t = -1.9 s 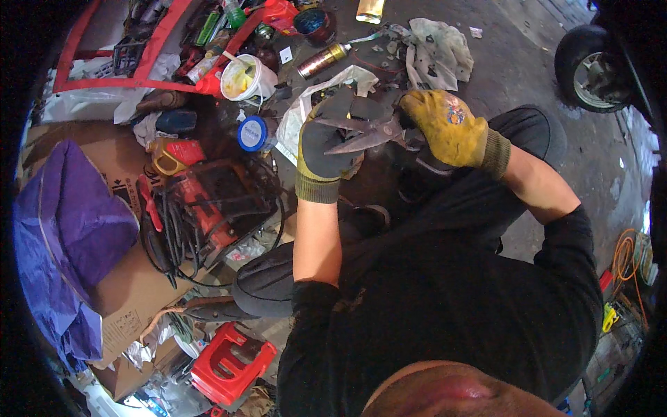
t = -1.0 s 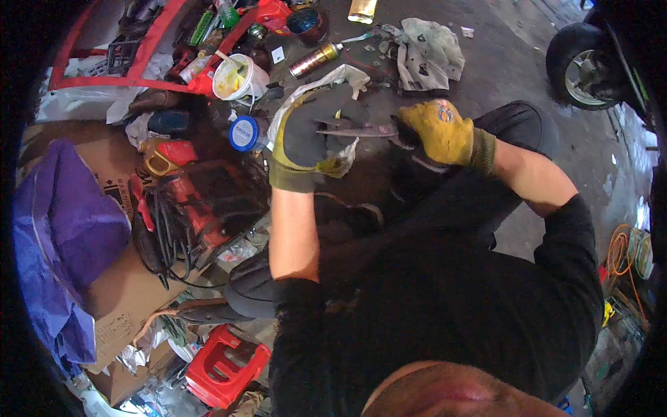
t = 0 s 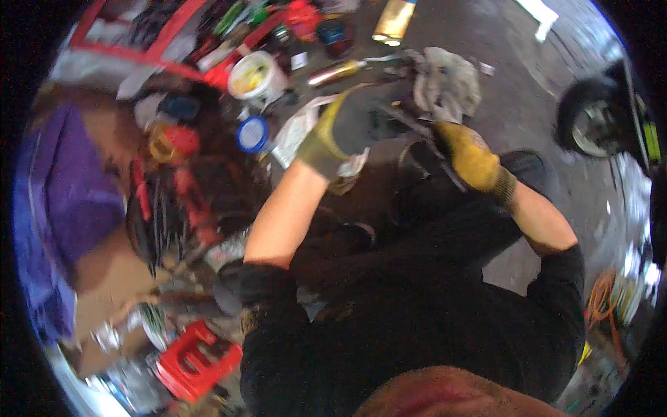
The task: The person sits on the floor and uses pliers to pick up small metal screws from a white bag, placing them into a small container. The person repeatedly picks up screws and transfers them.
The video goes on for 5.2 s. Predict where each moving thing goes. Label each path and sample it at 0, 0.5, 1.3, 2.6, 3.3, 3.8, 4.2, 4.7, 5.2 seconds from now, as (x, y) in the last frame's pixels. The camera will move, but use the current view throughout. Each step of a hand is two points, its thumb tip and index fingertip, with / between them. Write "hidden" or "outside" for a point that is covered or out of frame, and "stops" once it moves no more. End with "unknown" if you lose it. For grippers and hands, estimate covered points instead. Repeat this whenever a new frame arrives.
metal shears with black handles: (425, 132) (421, 133) (419, 132) (431, 118) (454, 94) (434, 108) (435, 119) (420, 140) (415, 146)
white plastic bag of screws: (311, 136) (311, 136) (311, 136) (311, 136) (311, 136) (311, 136) (335, 134) (323, 137) (324, 132)
small black rubber piece: (381, 123) (384, 113) (404, 109) (395, 85) (376, 87) hidden hidden hidden hidden
left hand: (404, 127)/(423, 108) (394, 97)/(411, 97) (388, 86)/(408, 83) (398, 76)/(409, 82) (367, 83)/(375, 75) (360, 79)/(365, 71) (333, 128)/(331, 118) (324, 173)/(322, 158) (359, 182)/(368, 171)
right hand: (441, 151)/(436, 127) (443, 144)/(436, 130) (427, 154)/(430, 120) (428, 133)/(431, 127) (442, 115)/(415, 103) (431, 139)/(423, 113) (441, 146)/(439, 115) (439, 160)/(430, 133) (436, 162)/(424, 137)

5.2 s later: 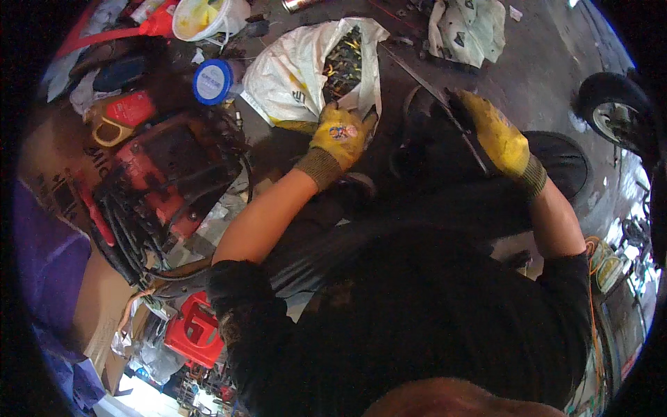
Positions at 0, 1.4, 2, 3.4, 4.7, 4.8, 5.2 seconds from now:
metal shears with black handles: (440, 98) (439, 92) (435, 56) (496, 52) (415, 92) (419, 96) (435, 75)
white plastic bag of screws: (313, 75) (369, 118) stops
small black rubber piece: hidden hidden hidden (431, 86) (389, 88) (395, 91) (412, 74)
left hand: (359, 131)/(369, 116) (317, 85)/(312, 68) (304, 66)/(320, 51) (422, 96)/(445, 87) (400, 97)/(393, 68) (410, 100)/(403, 71) (440, 90)/(434, 64)
right hand: (465, 123)/(453, 90) (470, 116)/(455, 90) (429, 98)/(412, 54) (442, 105)/(442, 49) (433, 133)/(422, 85) (424, 133)/(422, 94) (440, 106)/(445, 77)

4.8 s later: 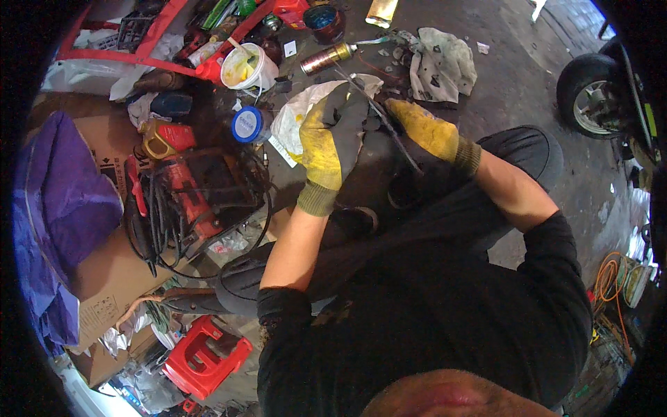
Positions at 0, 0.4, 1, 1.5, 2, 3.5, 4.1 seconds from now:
metal shears with black handles: (377, 108) (392, 96) (407, 88) (397, 91) (401, 98) (395, 90) (405, 86)
small black rubber piece: (352, 100) (355, 84) (364, 63) (366, 75) (358, 68) (351, 66) (365, 51)
left hand: (360, 102)/(357, 89) (371, 88)/(370, 77) (378, 66)/(386, 61) (366, 83)/(374, 77) (355, 81)/(371, 72) (361, 74)/(358, 51) (381, 64)/(378, 48)
right hand: (384, 132)/(381, 109) (398, 117)/(402, 98) (407, 111)/(411, 95) (415, 108)/(413, 90) (407, 118)/(407, 107) (418, 107)/(420, 88) (410, 108)/(409, 93)

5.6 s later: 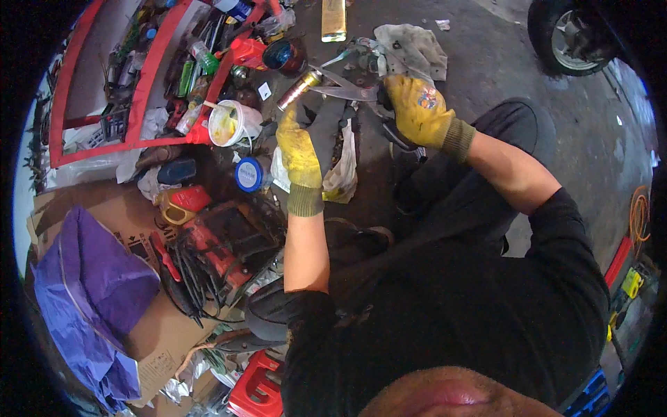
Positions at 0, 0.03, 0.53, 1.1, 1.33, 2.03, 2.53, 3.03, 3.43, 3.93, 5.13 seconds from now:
metal shears with black handles: (367, 95) (368, 95) (368, 93) (369, 94) (370, 94) (373, 88) (373, 88) (373, 91) (372, 92) (371, 81) (373, 88)
small black rubber piece: (313, 101) (314, 101) (318, 104) (320, 104) (320, 103) (328, 85) (332, 91) (331, 95) (328, 89) (322, 94) (333, 89)
left hand: (335, 99)/(329, 87) (338, 99)/(332, 87) (340, 106)/(332, 91) (349, 105)/(341, 90) (343, 103)/(339, 91) (332, 90)/(337, 79) (348, 93)/(347, 84) (353, 97)/(351, 92) (343, 95)/(344, 85) (308, 106)/(324, 81) (313, 96)/(335, 83)
right hand: (386, 107)/(388, 86) (387, 106)/(388, 85) (390, 98)/(391, 79) (391, 99)/(392, 83) (395, 101)/(394, 87) (390, 103)/(391, 86) (393, 96)/(393, 79) (396, 96)/(395, 81) (391, 100)/(391, 87) (396, 88)/(392, 70) (399, 97)/(400, 84)

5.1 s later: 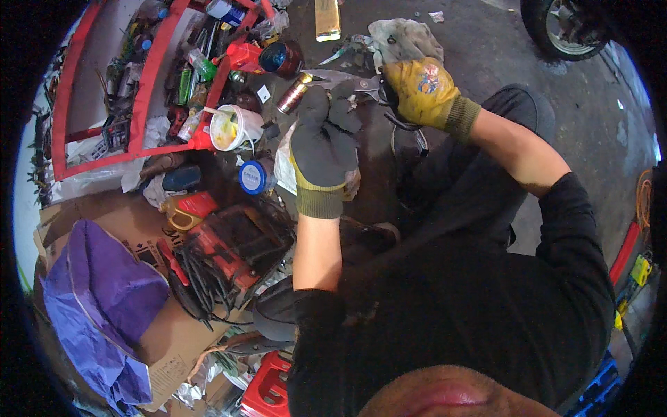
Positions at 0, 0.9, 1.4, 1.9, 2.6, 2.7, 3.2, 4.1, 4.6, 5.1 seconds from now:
metal shears with black handles: (368, 84) (398, 63) (393, 84) (382, 88) (365, 100) (368, 97) (366, 96) (366, 108) (369, 110) (382, 101)
white plastic bag of screws: (313, 167) (313, 167) (320, 147) (323, 148) (305, 157) stops
small black rubber piece: (326, 88) hidden hidden hidden hidden hidden (284, 123) (319, 125) (337, 125) (337, 104)
left hand: (306, 96)/(328, 82) (306, 111)/(304, 98) (321, 144)/(322, 125) (325, 132)/(314, 115) (297, 118)/(298, 107) (280, 116)/(285, 99) (293, 122)/(298, 107) (330, 117)/(334, 109) (328, 136)/(319, 112) (347, 102)/(351, 94)
right hand: (395, 91)/(395, 78) (392, 87)/(389, 64) (395, 96)/(386, 78) (395, 103)/(380, 84) (380, 117)/(373, 99) (378, 119)/(372, 99) (376, 117)/(373, 99) (388, 113)/(378, 97) (391, 118)/(383, 100) (402, 115)/(394, 102)

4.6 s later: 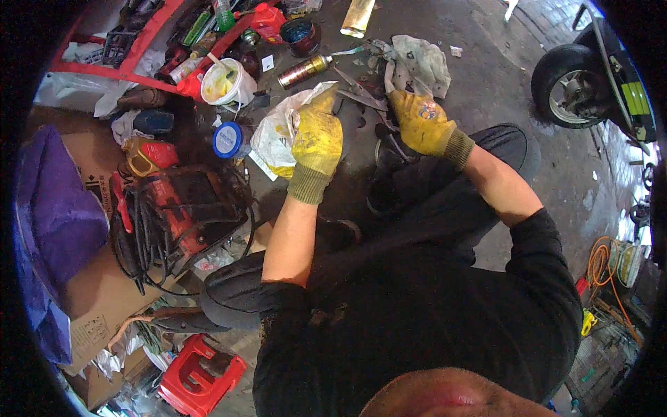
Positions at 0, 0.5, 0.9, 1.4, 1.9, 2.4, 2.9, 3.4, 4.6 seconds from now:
metal shears with black handles: (377, 104) (390, 101) (385, 103) (384, 104) (387, 110) (397, 117) (383, 103) (379, 107) (381, 111)
small black rubber piece: (347, 104) (358, 84) (352, 86) (366, 97) (361, 94) (355, 92) (350, 90) (344, 100) (341, 101)
left hand: (335, 112)/(335, 87) (370, 85)/(373, 81) (360, 89)/(360, 77) (352, 102)/(357, 81) (348, 96)/(353, 81) (357, 89)/(353, 76) (357, 92)/(359, 81) (348, 100)/(345, 85) (344, 96)/(336, 84)
right hand: (396, 118)/(393, 99) (405, 119)/(400, 106) (397, 118)/(396, 111) (383, 126)/(394, 114) (387, 130)/(392, 121) (392, 147)/(384, 134) (396, 117)/(395, 102) (400, 119)/(396, 106) (401, 128)/(397, 116)

